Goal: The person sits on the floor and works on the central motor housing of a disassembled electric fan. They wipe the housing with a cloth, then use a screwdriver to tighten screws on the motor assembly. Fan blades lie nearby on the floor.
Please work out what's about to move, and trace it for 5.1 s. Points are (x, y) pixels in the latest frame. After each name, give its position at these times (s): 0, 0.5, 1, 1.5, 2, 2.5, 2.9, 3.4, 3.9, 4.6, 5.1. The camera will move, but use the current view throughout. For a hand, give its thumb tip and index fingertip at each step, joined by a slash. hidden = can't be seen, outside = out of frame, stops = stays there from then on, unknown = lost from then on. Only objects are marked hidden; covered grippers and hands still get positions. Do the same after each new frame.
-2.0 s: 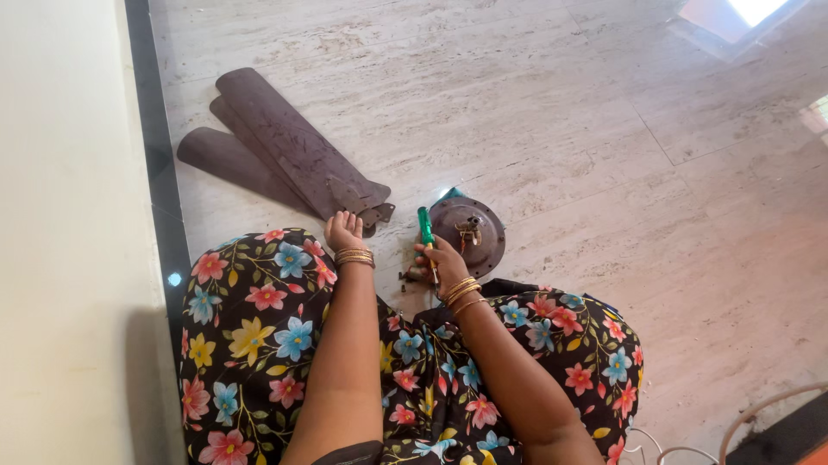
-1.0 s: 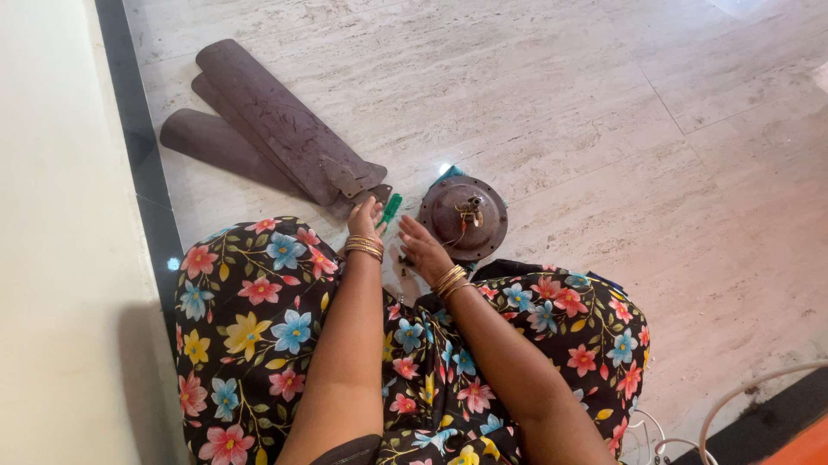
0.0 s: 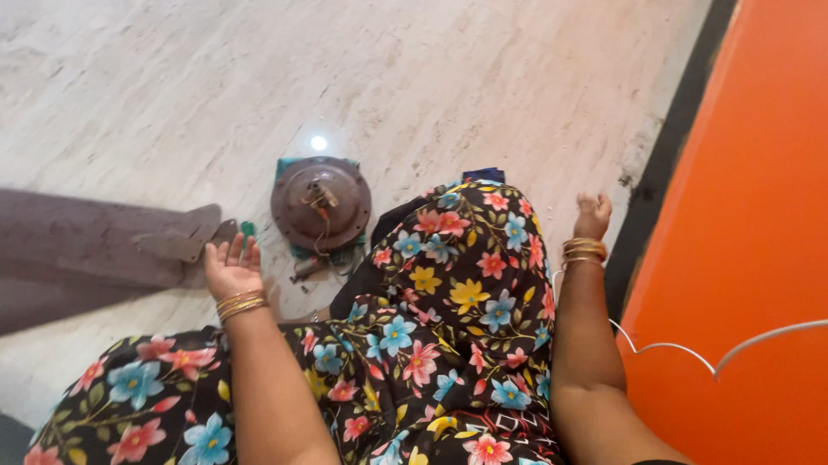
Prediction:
dark blue cloth: (483, 177) (483, 177) (483, 177) (401, 158) (330, 185) (346, 216) (331, 213) (346, 174) (330, 216) (334, 221) (321, 225)
small cylindrical capacitor with wires: (308, 267) (308, 267) (308, 267) (308, 267) hidden hidden hidden hidden (298, 251) (290, 239) (291, 234)
left hand: (203, 246)/(224, 241) (228, 239)/(237, 241) (246, 243)/(248, 242) (267, 238)/(266, 239) (289, 238)/(283, 242) (296, 234)/(290, 239) (309, 229)/(306, 242) (310, 239)/(306, 241) (263, 223)/(273, 232) (241, 227)/(259, 216) (254, 225)/(260, 218)
right hand: (586, 190)/(607, 185) (521, 283)/(542, 274) (491, 234)/(506, 232) (407, 142)/(398, 108) (328, 195)/(323, 180) (339, 239)/(344, 236) (330, 196)/(330, 199) (338, 189)/(342, 174) (317, 240)/(313, 227) (340, 247)/(326, 222) (320, 274)/(299, 251)

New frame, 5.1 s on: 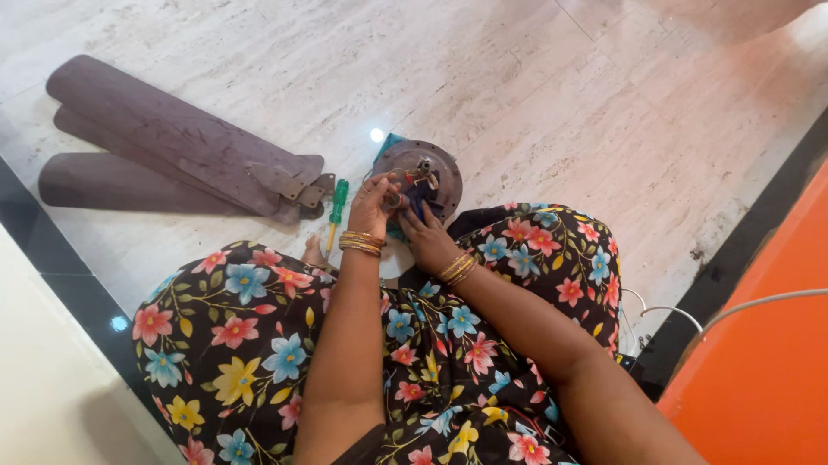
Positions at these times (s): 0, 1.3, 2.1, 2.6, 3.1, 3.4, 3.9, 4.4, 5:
dark blue cloth: (420, 200) (471, 166) (474, 169) (416, 175) (424, 202) (435, 205) (428, 195) (412, 198) (420, 197)
small cylindrical capacitor with wires: (395, 200) (399, 213) (399, 217) hidden hidden hidden hidden hidden hidden
left hand: (383, 182)/(388, 177) (384, 187)/(387, 190) (378, 187)/(372, 186) (424, 190)/(403, 166) (411, 187)/(418, 182) (402, 181)/(415, 183) (423, 191)/(426, 185) (394, 177)/(405, 173) (398, 180)/(413, 180)
right hand: (416, 245)/(404, 218) (496, 155)/(511, 141) (474, 158)/(480, 134) (497, 156)/(448, 162) (468, 183)/(495, 128) (445, 199)/(445, 180) (448, 184)/(436, 181) (405, 225)/(414, 171) (437, 188)/(442, 176)

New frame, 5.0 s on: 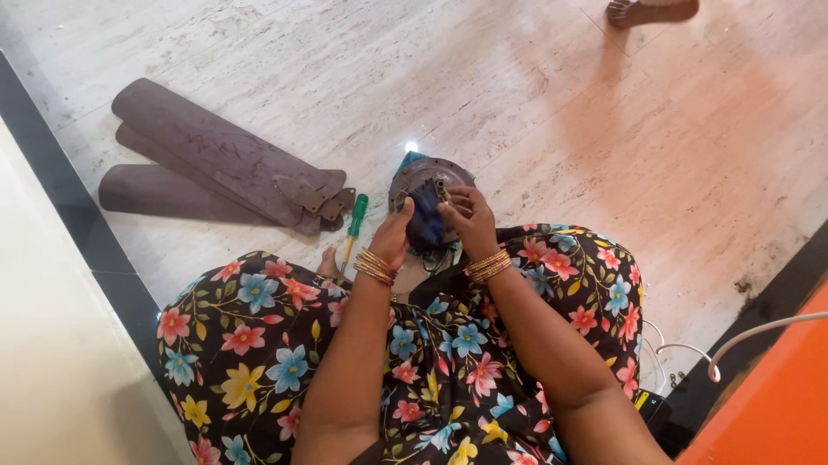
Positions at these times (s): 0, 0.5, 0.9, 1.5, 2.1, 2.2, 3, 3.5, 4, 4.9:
left hand: (406, 200)/(422, 200) (402, 199)/(422, 196) (397, 192)/(410, 177) (378, 191)/(382, 185) (413, 204)/(414, 195) (412, 204)/(413, 193) (417, 206)/(419, 196) (412, 203)/(415, 193) (415, 200)/(422, 195) (411, 201)/(415, 180)
right hand: (444, 209)/(451, 197) (442, 208)/(443, 207) (458, 195)/(453, 198) (468, 192)/(468, 191) (457, 198)/(469, 181) (452, 202)/(463, 182) (464, 204)/(479, 211) (440, 209)/(444, 202) (449, 202)/(444, 196) (436, 212)/(439, 199)

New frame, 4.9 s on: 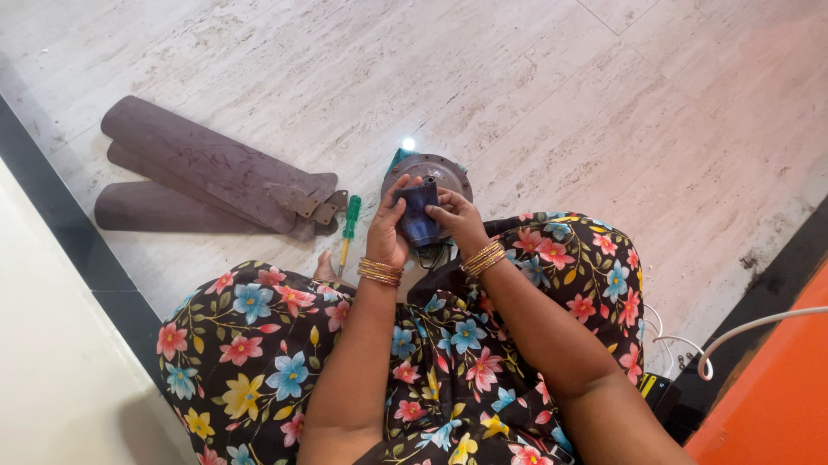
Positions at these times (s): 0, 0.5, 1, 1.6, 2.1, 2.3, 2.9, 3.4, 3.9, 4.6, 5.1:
dark blue cloth: (420, 213) (430, 202) (448, 184) (440, 192) (443, 209) (441, 207) (442, 199) (458, 194) (435, 220) (438, 219) (458, 203)
left hand: (402, 199)/(405, 177) (414, 204)/(413, 204) (404, 202)/(405, 198) (416, 224)/(409, 209) (418, 223)/(411, 212) stops
right hand: (430, 208)/(432, 195) (440, 198)/(455, 177) (461, 187)/(456, 167) (448, 204)/(440, 181) (443, 211)/(438, 203) (448, 207)/(443, 198) (448, 204)/(448, 186) (460, 193)/(462, 169) (449, 220)/(441, 212) (454, 222)/(444, 209) (471, 208)/(461, 190)

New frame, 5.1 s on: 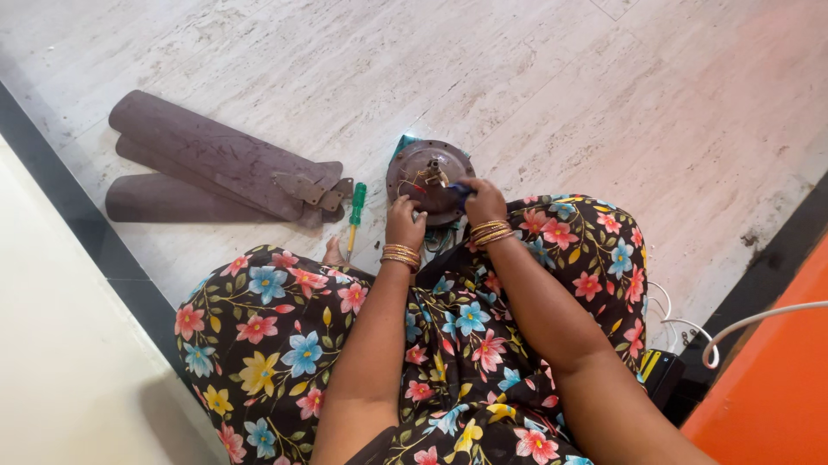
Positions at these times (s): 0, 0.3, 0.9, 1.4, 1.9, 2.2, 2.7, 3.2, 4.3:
dark blue cloth: (459, 192) (454, 185) (429, 195) (418, 210) (473, 197) (443, 216) (478, 182) (461, 156) (413, 141)
small cylindrical capacitor with wires: hidden hidden hidden hidden hidden hidden (435, 231) (453, 222) hidden
left hand: (424, 214)/(417, 205) (423, 214)/(417, 205) (418, 212)/(413, 202) (396, 202)/(393, 196) (406, 204)/(388, 197) (405, 209)/(390, 200) (410, 204)/(410, 204) (426, 209)/(421, 206) (381, 191)/(374, 188)
right hand: (473, 197)/(462, 180) (450, 217)/(442, 185) (433, 223)/(428, 196) (430, 242)/(420, 218) (469, 226)/(467, 206) (448, 246)/(442, 228) (478, 208)/(475, 186) (474, 172)/(460, 159) (402, 162)/(408, 153)

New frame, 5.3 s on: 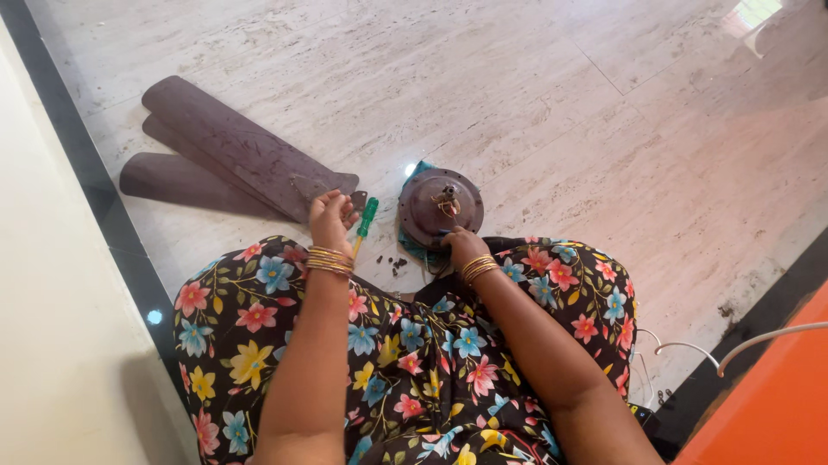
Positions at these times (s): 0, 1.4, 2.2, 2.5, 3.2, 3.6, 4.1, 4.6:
dark blue cloth: (442, 236) (475, 242) (474, 195) (460, 215) (511, 208) (571, 167) (543, 176) (543, 176)
small cylindrical capacitor with wires: hidden (492, 222) hidden hidden (469, 245) stops
left hand: (341, 198)/(337, 194) (391, 244)/(379, 230) (392, 249)/(381, 233) (396, 253)/(383, 237) (396, 262)/(385, 244) (397, 259)/(385, 245) (371, 219)/(363, 209) (361, 211)/(357, 208)
right hand: (456, 249)/(444, 244) (474, 246)/(476, 235) (483, 202)/(482, 187) (462, 230)/(460, 215) (510, 201)/(516, 198) (542, 185)/(549, 165) (398, 254)/(388, 243) (405, 282)/(382, 260)

